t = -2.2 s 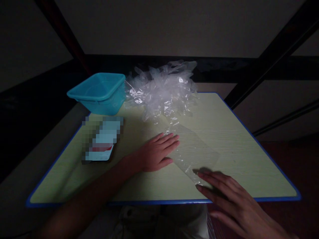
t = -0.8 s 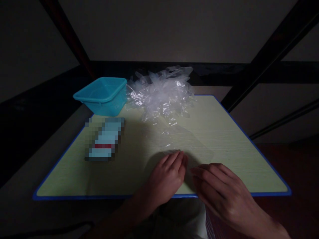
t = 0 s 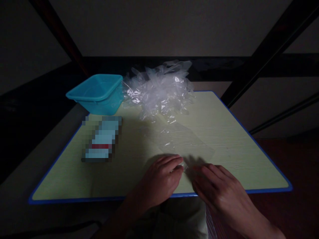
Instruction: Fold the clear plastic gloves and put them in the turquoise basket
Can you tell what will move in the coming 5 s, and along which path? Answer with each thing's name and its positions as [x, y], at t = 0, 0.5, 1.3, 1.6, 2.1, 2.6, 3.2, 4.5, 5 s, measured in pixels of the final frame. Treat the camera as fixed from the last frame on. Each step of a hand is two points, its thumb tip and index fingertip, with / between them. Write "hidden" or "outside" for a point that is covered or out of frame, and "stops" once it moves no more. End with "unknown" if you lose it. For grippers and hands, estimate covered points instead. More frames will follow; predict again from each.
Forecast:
clear plastic glove: [179, 147] [177, 147] [170, 159] [171, 160] [172, 160] [173, 158] [171, 144] [165, 147] [166, 146]
left hand: [181, 172]/[185, 172] [182, 172]/[185, 168] [172, 192]/[177, 185] [171, 199]/[179, 196] [168, 196]/[180, 195] [165, 183]/[173, 183] [160, 150]/[162, 150] [156, 166]/[136, 138] [153, 165]/[138, 136]
right hand: [198, 178]/[195, 183] [192, 185]/[188, 188] [202, 169]/[188, 159] [200, 167]/[186, 162] [201, 169]/[187, 162] [200, 167]/[185, 163] [190, 146]/[189, 155] [181, 140]/[186, 150] [183, 141]/[180, 133]

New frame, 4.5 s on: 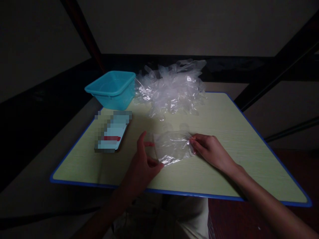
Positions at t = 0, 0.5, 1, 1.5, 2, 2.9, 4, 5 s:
clear plastic glove: [172, 145] [174, 144] [174, 143] [175, 144] [172, 144] [173, 145] [174, 145] [179, 148]
left hand: [162, 163]/[145, 133] [160, 162]/[147, 132] [163, 159]/[168, 143] [181, 167]/[177, 145] [172, 184]/[175, 155] [172, 192]/[178, 163] [159, 173]/[166, 163] [155, 151]/[159, 156]
right hand: [190, 140]/[193, 150] [191, 141]/[188, 133] [190, 141]/[189, 134] [190, 145]/[184, 142] [184, 181]/[177, 154] [184, 195]/[176, 159] [197, 161]/[187, 161] [205, 148]/[200, 149]

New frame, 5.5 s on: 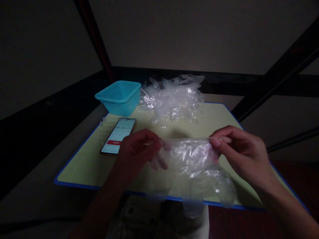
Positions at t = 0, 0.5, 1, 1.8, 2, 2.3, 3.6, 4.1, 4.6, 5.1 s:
clear plastic glove: [189, 169] [176, 161] [186, 146] [180, 157] [180, 156] [180, 156] stops
left hand: [163, 145]/[159, 147] [157, 139]/[153, 134] [152, 139]/[148, 131] [162, 160]/[166, 154] [181, 194]/[186, 181] [178, 198]/[182, 185] [164, 185]/[171, 160] [184, 171]/[175, 147] [192, 164]/[174, 144] [193, 166]/[175, 144]
right hand: [208, 140]/[211, 144] [183, 140]/[187, 141] [202, 139]/[205, 134] [205, 164]/[202, 163] [205, 163]/[202, 162] [206, 165]/[204, 164] [183, 151]/[176, 138] unknown

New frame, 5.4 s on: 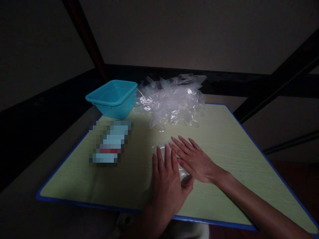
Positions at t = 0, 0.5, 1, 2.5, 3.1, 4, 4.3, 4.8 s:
clear plastic glove: [178, 167] [174, 164] [171, 156] [183, 156] [177, 156] [180, 152] stops
left hand: [193, 177]/[174, 151] [172, 170]/[154, 142] [168, 171]/[156, 148] [167, 150]/[176, 153] [146, 155]/[155, 158] [185, 170]/[194, 169] [184, 170]/[192, 172] [191, 173]/[193, 171]
right hand: [176, 160]/[169, 146] [177, 156]/[171, 142] [181, 149]/[177, 134] [205, 153]/[192, 153] [205, 152]/[192, 153] [210, 176]/[205, 175] [209, 173]/[204, 174] [211, 172]/[205, 174]

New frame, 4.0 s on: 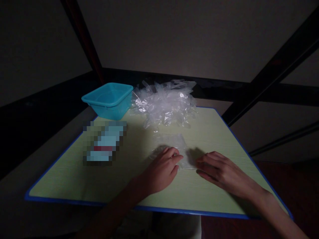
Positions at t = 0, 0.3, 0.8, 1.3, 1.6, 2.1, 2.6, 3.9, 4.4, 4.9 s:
left hand: [176, 166]/[185, 165] [176, 166]/[183, 168] [182, 169]/[184, 167] [183, 175]/[184, 165] [183, 175]/[184, 165] [183, 175]/[183, 166] [173, 185]/[175, 160] [158, 171]/[164, 169] [157, 163]/[163, 151] [156, 156]/[160, 147]
right hand: [199, 170]/[195, 170] [198, 167]/[194, 170] [199, 167]/[195, 169] [199, 165]/[190, 164] [200, 167]/[195, 169] [195, 162]/[185, 160] [194, 166]/[184, 161] [195, 167]/[192, 172] [188, 148]/[195, 157] [185, 145]/[187, 150]

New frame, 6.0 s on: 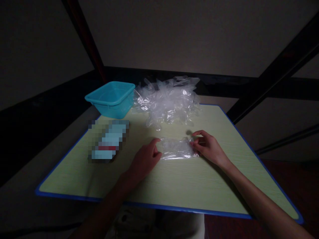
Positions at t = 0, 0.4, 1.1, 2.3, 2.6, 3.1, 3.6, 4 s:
left hand: [158, 154]/[161, 142] [159, 153]/[161, 142] [185, 167]/[179, 145] [186, 168]/[179, 146] [187, 169]/[179, 145] [187, 169]/[179, 145] [207, 169]/[192, 141] [206, 161]/[189, 140]
right hand: [190, 143]/[192, 137] [191, 142]/[192, 137] [192, 142]/[191, 138] [195, 144]/[189, 143] [177, 159]/[175, 142] [181, 164]/[181, 143] [185, 163]/[180, 144] [188, 161]/[182, 143]

